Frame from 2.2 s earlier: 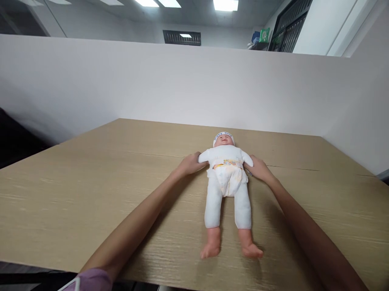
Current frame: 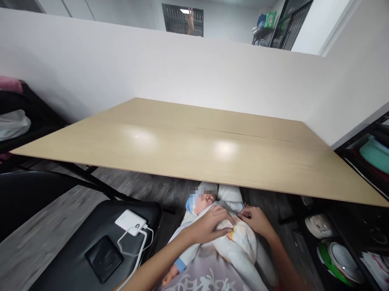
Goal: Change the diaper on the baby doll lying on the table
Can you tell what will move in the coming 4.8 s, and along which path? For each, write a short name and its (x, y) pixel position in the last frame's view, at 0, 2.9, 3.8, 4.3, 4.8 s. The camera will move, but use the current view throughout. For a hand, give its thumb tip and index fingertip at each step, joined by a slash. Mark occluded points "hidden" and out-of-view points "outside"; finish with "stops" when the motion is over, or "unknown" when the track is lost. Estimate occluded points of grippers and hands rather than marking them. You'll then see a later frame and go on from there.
baby doll in white outfit: (226, 234) (224, 238) (233, 248) (238, 198) (228, 161)
white diaper with orange print: (238, 239) (228, 192) stops
left hand: (232, 234)/(234, 228) (250, 267)/(262, 231) (197, 230)/(198, 221) (209, 180)/(209, 171) (207, 150)/(202, 146)
right hand: (237, 214)/(238, 220) (241, 216)/(242, 198) (245, 202)/(237, 188) (266, 184)/(266, 178) (251, 157)/(251, 153)

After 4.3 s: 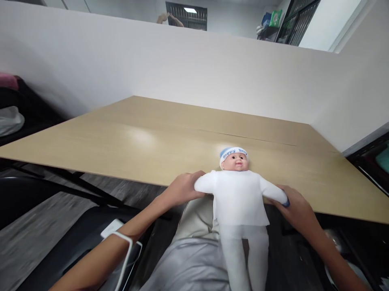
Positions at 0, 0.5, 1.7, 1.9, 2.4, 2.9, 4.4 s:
baby doll in white outfit: (239, 214) (229, 168) (228, 131) stops
white diaper with orange print: (228, 207) (228, 207) (228, 207) (228, 207) (228, 207) (244, 251) (224, 190)
left hand: (206, 191)/(207, 180) (205, 155)/(200, 150) (206, 127)/(204, 120) (221, 138)/(223, 134) (219, 219)/(215, 228) unknown
right hand: (272, 197)/(272, 190) (255, 164)/(254, 159) (255, 137)/(260, 130) (254, 139)/(257, 133) (247, 223)/(245, 225) (248, 245)/(241, 231) (219, 189)/(218, 174)

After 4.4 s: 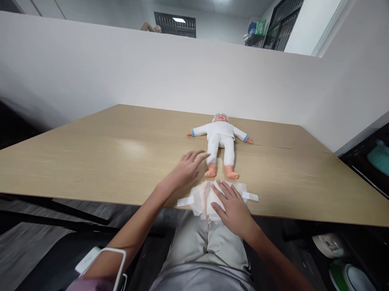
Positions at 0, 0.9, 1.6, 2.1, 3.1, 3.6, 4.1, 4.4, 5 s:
baby doll in white outfit: (221, 136) (214, 125) (212, 120) (216, 130) stops
white diaper with orange print: (218, 206) (218, 187) (217, 171) (217, 157) (217, 158) (221, 144) (219, 146) (219, 148) (220, 154)
left hand: (196, 170)/(208, 158) (230, 145)/(237, 139) (228, 135)/(233, 127) (218, 155)/(226, 145) (205, 162)/(212, 155) (216, 139)/(210, 144) (213, 133)/(212, 141) (207, 130)/(208, 129) (235, 148)/(232, 140)
right hand: (213, 204)/(211, 186) (215, 181)/(212, 167) unknown

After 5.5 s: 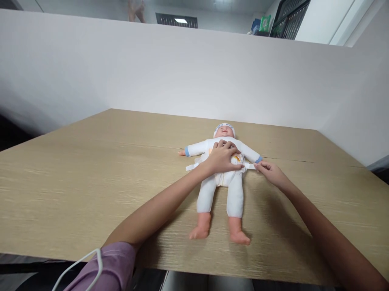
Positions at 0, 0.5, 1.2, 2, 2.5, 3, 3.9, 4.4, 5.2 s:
left hand: (243, 167)/(240, 154) (222, 157)/(223, 144) (199, 148)/(189, 158) (212, 153)/(205, 152) (214, 184)/(206, 190) (219, 183)/(214, 182) (218, 183)/(212, 184) (217, 181)/(209, 172) (215, 180)/(217, 175)
right hand: (253, 164)/(259, 173) (235, 157)/(236, 157) (214, 160)/(223, 157) (220, 150)/(224, 148) (230, 186)/(232, 189) (226, 190)/(227, 186) (225, 188)/(227, 187) (230, 182)/(234, 180) (229, 183)/(230, 183)

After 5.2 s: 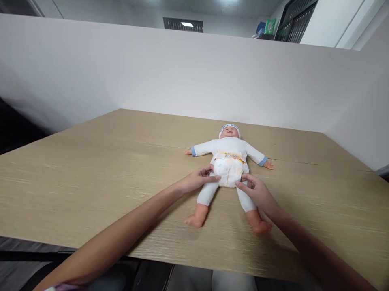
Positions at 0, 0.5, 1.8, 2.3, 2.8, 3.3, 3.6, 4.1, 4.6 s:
baby doll in white outfit: (229, 158) (229, 158) (229, 158) (229, 158) (228, 161) (275, 250) outside outside outside
white diaper with orange print: (229, 171) (229, 171) (229, 172) (229, 172) (227, 170) (289, 271) outside outside outside
right hand: (235, 182)/(236, 182) (236, 180)/(239, 182) (236, 155)/(240, 159) (241, 173)/(235, 159) unknown

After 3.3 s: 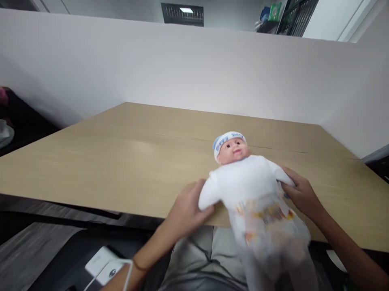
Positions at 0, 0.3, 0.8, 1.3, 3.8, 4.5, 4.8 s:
baby doll in white outfit: (255, 206) outside outside outside outside outside outside
white diaper with orange print: (269, 228) outside outside outside (227, 277) stops
left hand: (211, 203)/(211, 191) outside outside outside outside outside outside/(180, 276)
right hand: (277, 181)/(268, 168) (284, 276)/(259, 244) (249, 274)/(244, 271) (254, 280)/(249, 284) (255, 272)/(255, 242) outside/(241, 280) outside/(260, 269)

